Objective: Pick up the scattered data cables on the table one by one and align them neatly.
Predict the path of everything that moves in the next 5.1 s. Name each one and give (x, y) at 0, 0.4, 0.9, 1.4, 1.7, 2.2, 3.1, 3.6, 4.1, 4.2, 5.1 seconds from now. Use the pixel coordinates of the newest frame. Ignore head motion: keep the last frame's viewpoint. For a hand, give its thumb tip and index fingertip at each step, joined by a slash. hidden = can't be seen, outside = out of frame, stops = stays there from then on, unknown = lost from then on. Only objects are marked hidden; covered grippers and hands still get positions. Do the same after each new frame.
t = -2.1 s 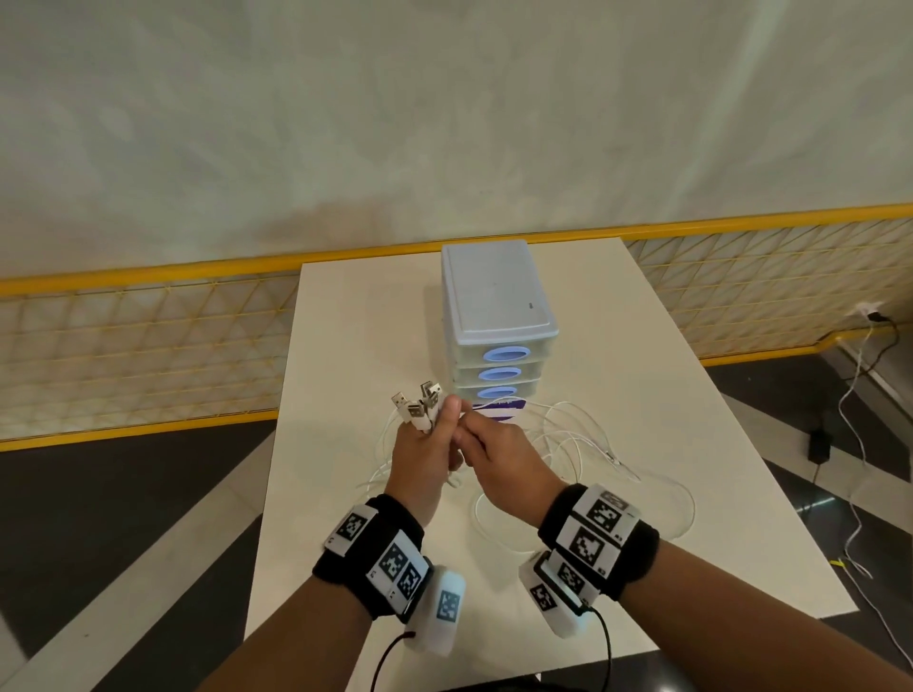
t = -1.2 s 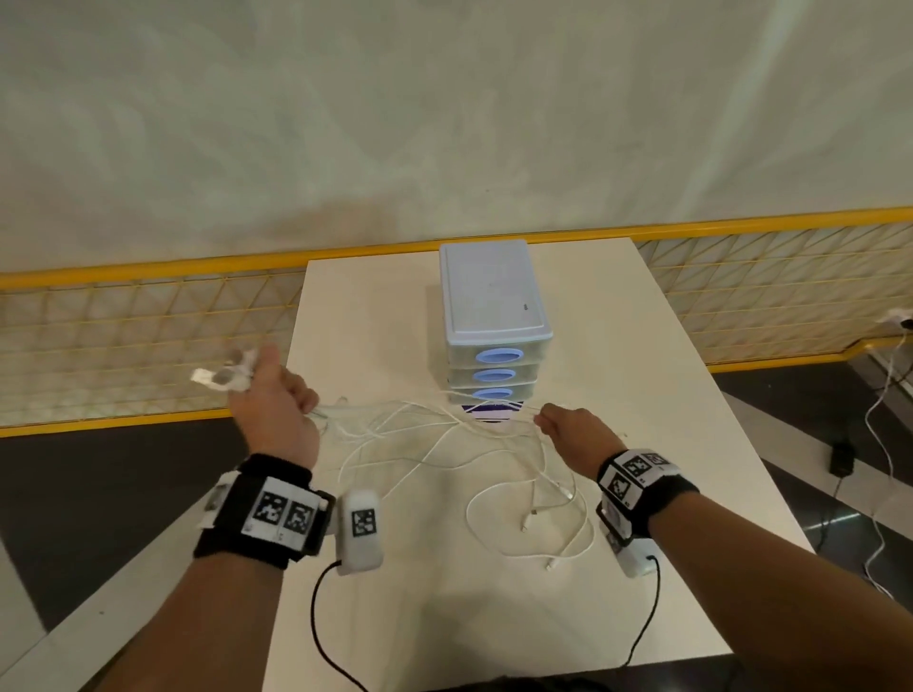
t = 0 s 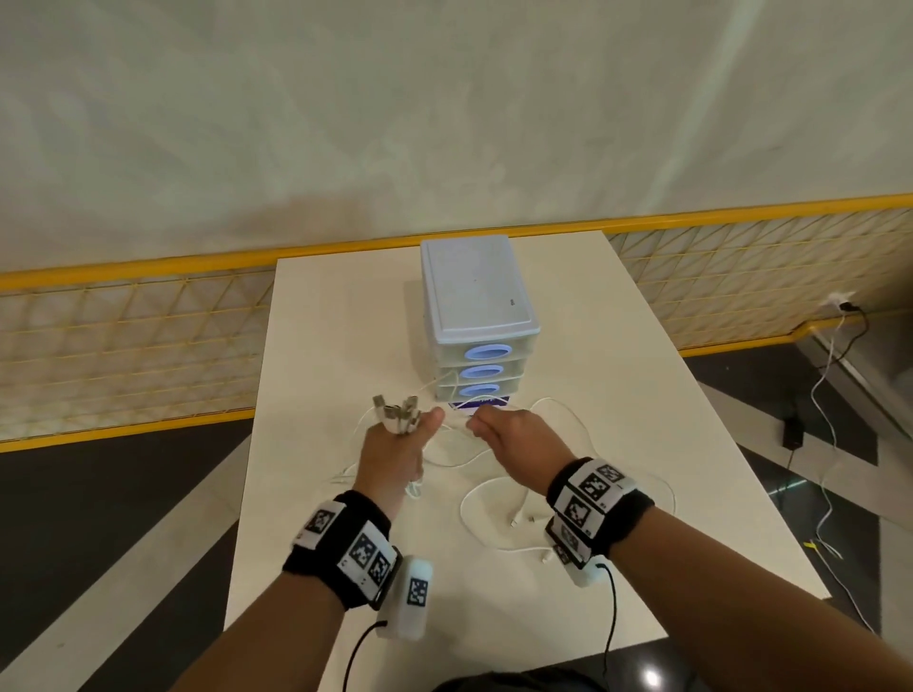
bunch of white data cables: (445, 435) (434, 432) (451, 453) (455, 452) (453, 449) (447, 454) (437, 442) (405, 447) (440, 447) (451, 451) (457, 459)
white data cable: (649, 475) (649, 475) (649, 475) (649, 475) (620, 464) (584, 468) hidden hidden hidden hidden hidden
left hand: (436, 412)/(434, 427) (410, 400)/(415, 411) (390, 416)/(401, 431) (387, 428)/(371, 443) (379, 419)/(365, 450) (412, 426)/(394, 444) (432, 407)/(426, 445) (348, 373)/(331, 401) (410, 400)/(398, 417) (448, 404)/(435, 427) (434, 422)/(424, 439)
right hand: (471, 422)/(480, 433) (486, 436)/(492, 450) (576, 453)/(578, 459) (630, 539)/(617, 526) (613, 505)/(614, 495) (563, 393)/(553, 416) (434, 452)/(438, 471) (466, 443)/(475, 461) (487, 414)/(499, 422) (456, 424)/(469, 431) (485, 425)/(494, 434)

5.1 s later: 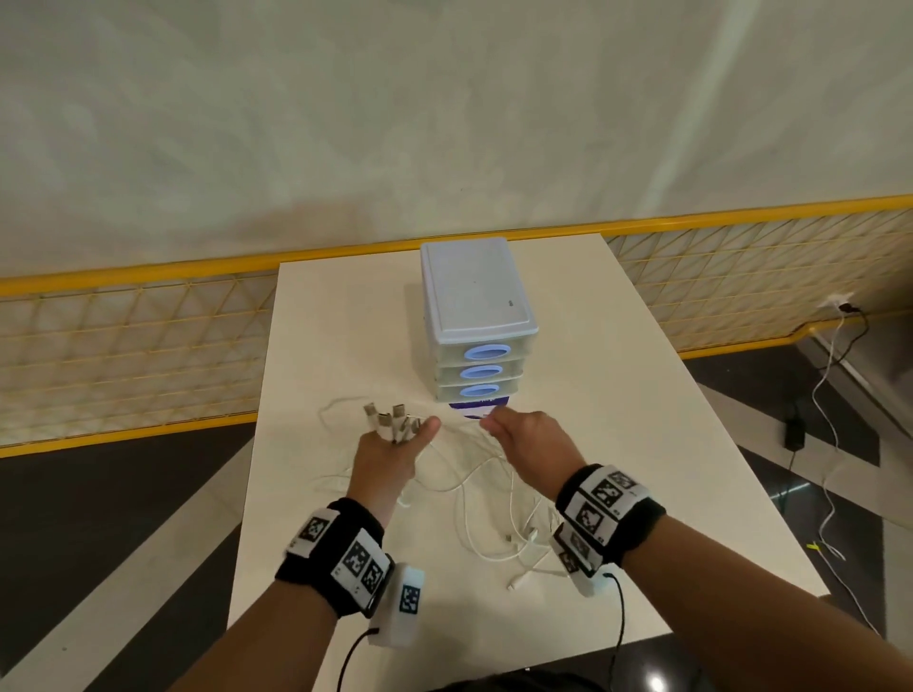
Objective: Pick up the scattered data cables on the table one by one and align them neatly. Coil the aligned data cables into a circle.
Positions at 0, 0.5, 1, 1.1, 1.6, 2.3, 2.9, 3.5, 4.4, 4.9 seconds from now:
bunch of white data cables: (456, 457) (442, 446) (455, 443) (466, 451) (452, 449) (470, 464) (410, 458) (417, 454) (439, 454) (439, 453)
left hand: (434, 420)/(424, 437) (387, 389)/(388, 394) (395, 394)/(389, 420) (433, 410)/(422, 436) (394, 403)/(396, 413) (423, 436)/(435, 439) (463, 437)/(480, 442) (455, 449)/(439, 421) (469, 456)/(449, 394) (463, 441)/(465, 427)
right hand: (484, 423)/(493, 432) (473, 420)/(480, 433) (529, 406)/(534, 422) (490, 418)/(500, 430) (486, 439)/(498, 453) (522, 446)/(527, 419) (425, 428)/(419, 426) (428, 405)/(415, 353) (439, 435)/(426, 430) (432, 416)/(425, 417)

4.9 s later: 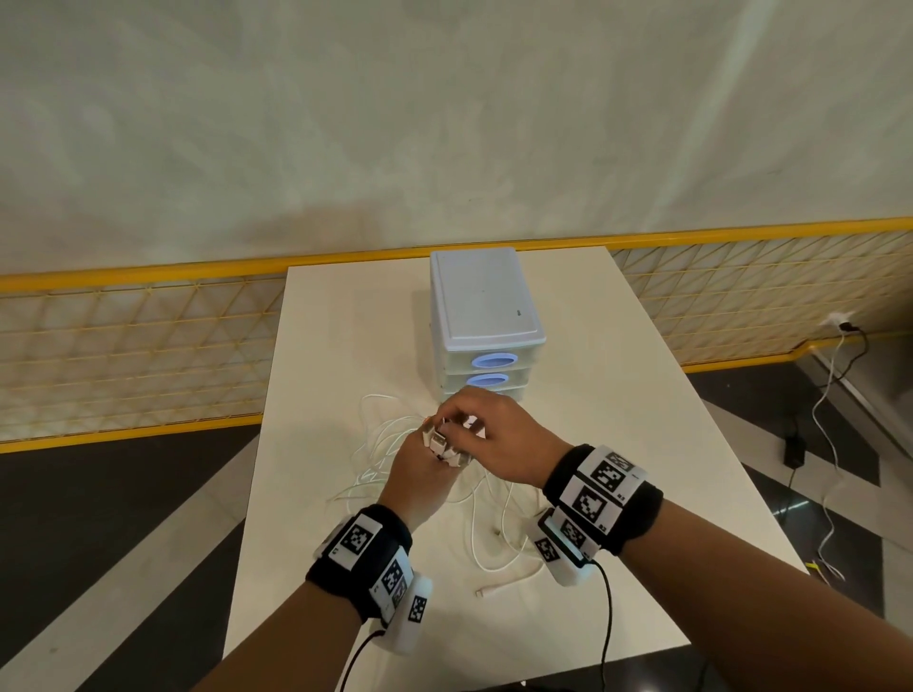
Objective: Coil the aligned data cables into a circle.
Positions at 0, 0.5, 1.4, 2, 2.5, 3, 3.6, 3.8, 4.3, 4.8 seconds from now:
bunch of white data cables: (448, 459) (413, 457) (445, 442) (448, 442) (463, 459) (480, 449) (450, 464) (456, 465) (465, 437) (448, 462)
left hand: (471, 449)/(475, 434) (461, 447)/(456, 422) (468, 404)/(449, 414) (373, 394)/(340, 407) (339, 439)/(317, 451) (403, 428)/(379, 442) (349, 432)/(329, 440) (344, 428)/(326, 440) (347, 418)/(403, 430) (368, 422)/(362, 444)
right hand: (443, 422)/(435, 423) (420, 435)/(404, 419) (436, 464)/(430, 425) (477, 439)/(490, 446) (536, 482)/(547, 434) (407, 471)/(403, 445) (451, 461)/(468, 473) (459, 460)/(475, 473) (447, 436)/(460, 459) (450, 456)/(460, 459)

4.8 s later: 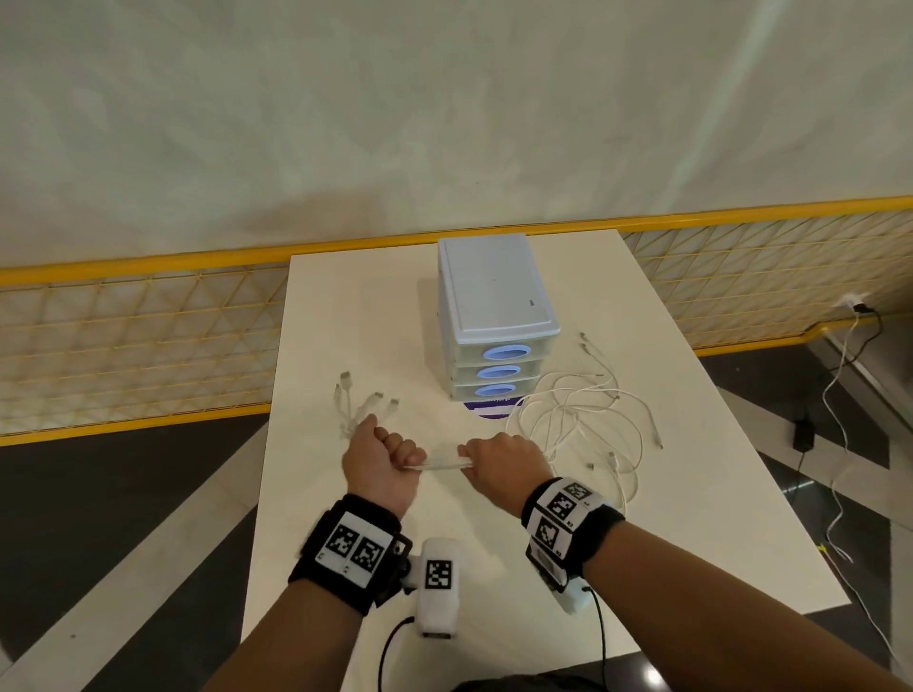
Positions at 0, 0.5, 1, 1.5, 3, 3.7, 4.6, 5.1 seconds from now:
bunch of white data cables: (462, 459) (468, 418) (468, 450) (442, 442) (455, 443) (405, 432) stops
left hand: (379, 419)/(374, 443) (326, 379)/(366, 387) (406, 394)/(406, 438) (347, 400)/(336, 429) (411, 388)/(402, 424) (430, 386)/(415, 427) (431, 397)/(427, 435) (388, 395)/(386, 431)
right hand: (463, 452)/(474, 455) (506, 418)/(509, 418) (470, 434)/(482, 442) (505, 429)/(517, 437) (532, 438)/(537, 444) (503, 429)/(516, 438) (518, 465)/(540, 446) (561, 421)/(565, 445)

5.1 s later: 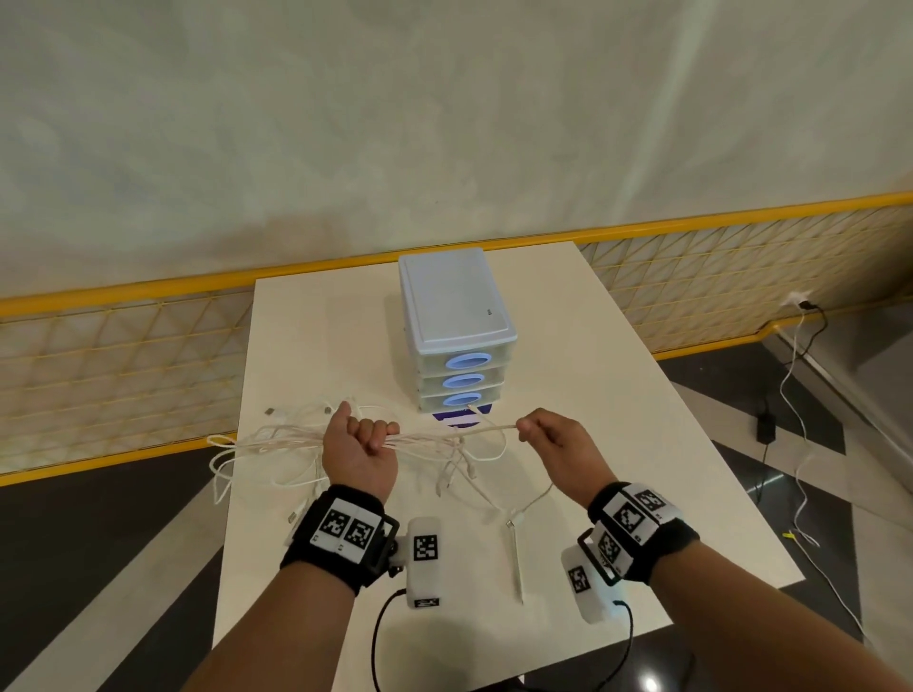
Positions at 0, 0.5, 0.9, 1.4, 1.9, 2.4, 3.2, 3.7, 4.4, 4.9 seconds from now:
bunch of white data cables: (364, 442) (344, 437) (342, 445) (361, 422) (346, 429) (350, 437) (351, 436) (340, 434) (383, 442) (381, 447)
left hand: (352, 407)/(349, 442) (382, 400)/(375, 436) (348, 403)/(368, 444) (328, 380)/(358, 401) (376, 387)/(367, 428) (336, 392)/(329, 429) (353, 394)/(347, 433) (393, 392)/(383, 433) (361, 406)/(358, 442) (396, 405)/(387, 442)
right hand: (519, 421)/(523, 444) (436, 481)/(426, 414) (442, 454)/(453, 461) (461, 431)/(475, 438) (486, 440)/(494, 453) (525, 443)/(540, 461) (528, 486)/(524, 437) (427, 461)/(420, 420) (508, 455)/(520, 425) (442, 452)/(456, 449)

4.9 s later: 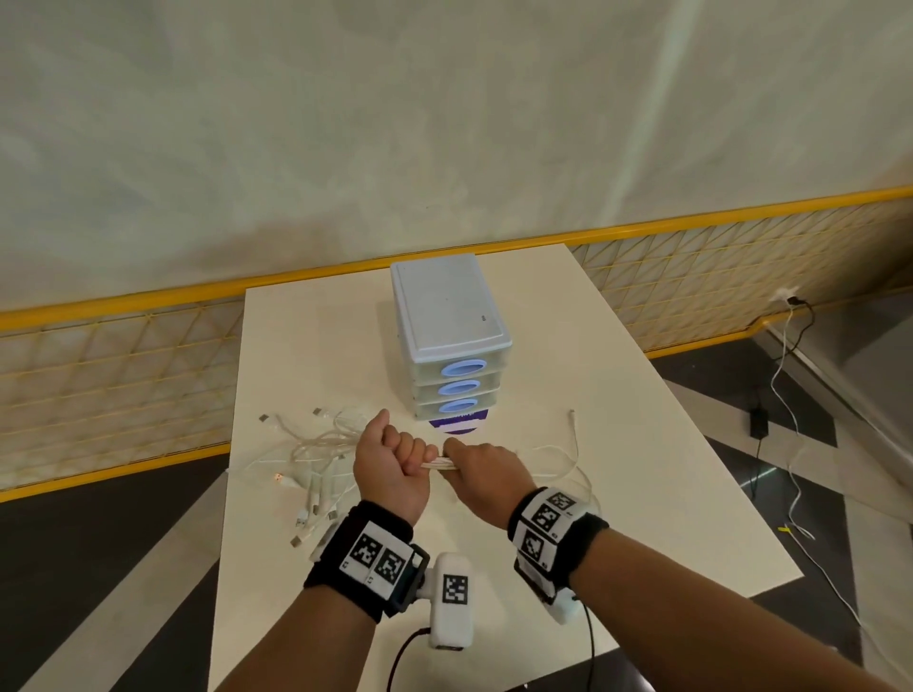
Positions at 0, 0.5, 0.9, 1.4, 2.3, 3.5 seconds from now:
bunch of white data cables: (378, 459) (403, 453) (396, 454) (422, 445) (444, 442) (431, 484)
left hand: (392, 416)/(384, 455) (348, 417)/(336, 454) (370, 421)/(364, 459) (320, 416)/(317, 454) (331, 415)/(320, 448) (336, 413)/(334, 450)
right hand: (440, 462)/(454, 458) (486, 446)/(505, 451) (440, 483)/(433, 415) (478, 433)/(496, 438) (457, 440)/(471, 438) (398, 487)/(404, 400)

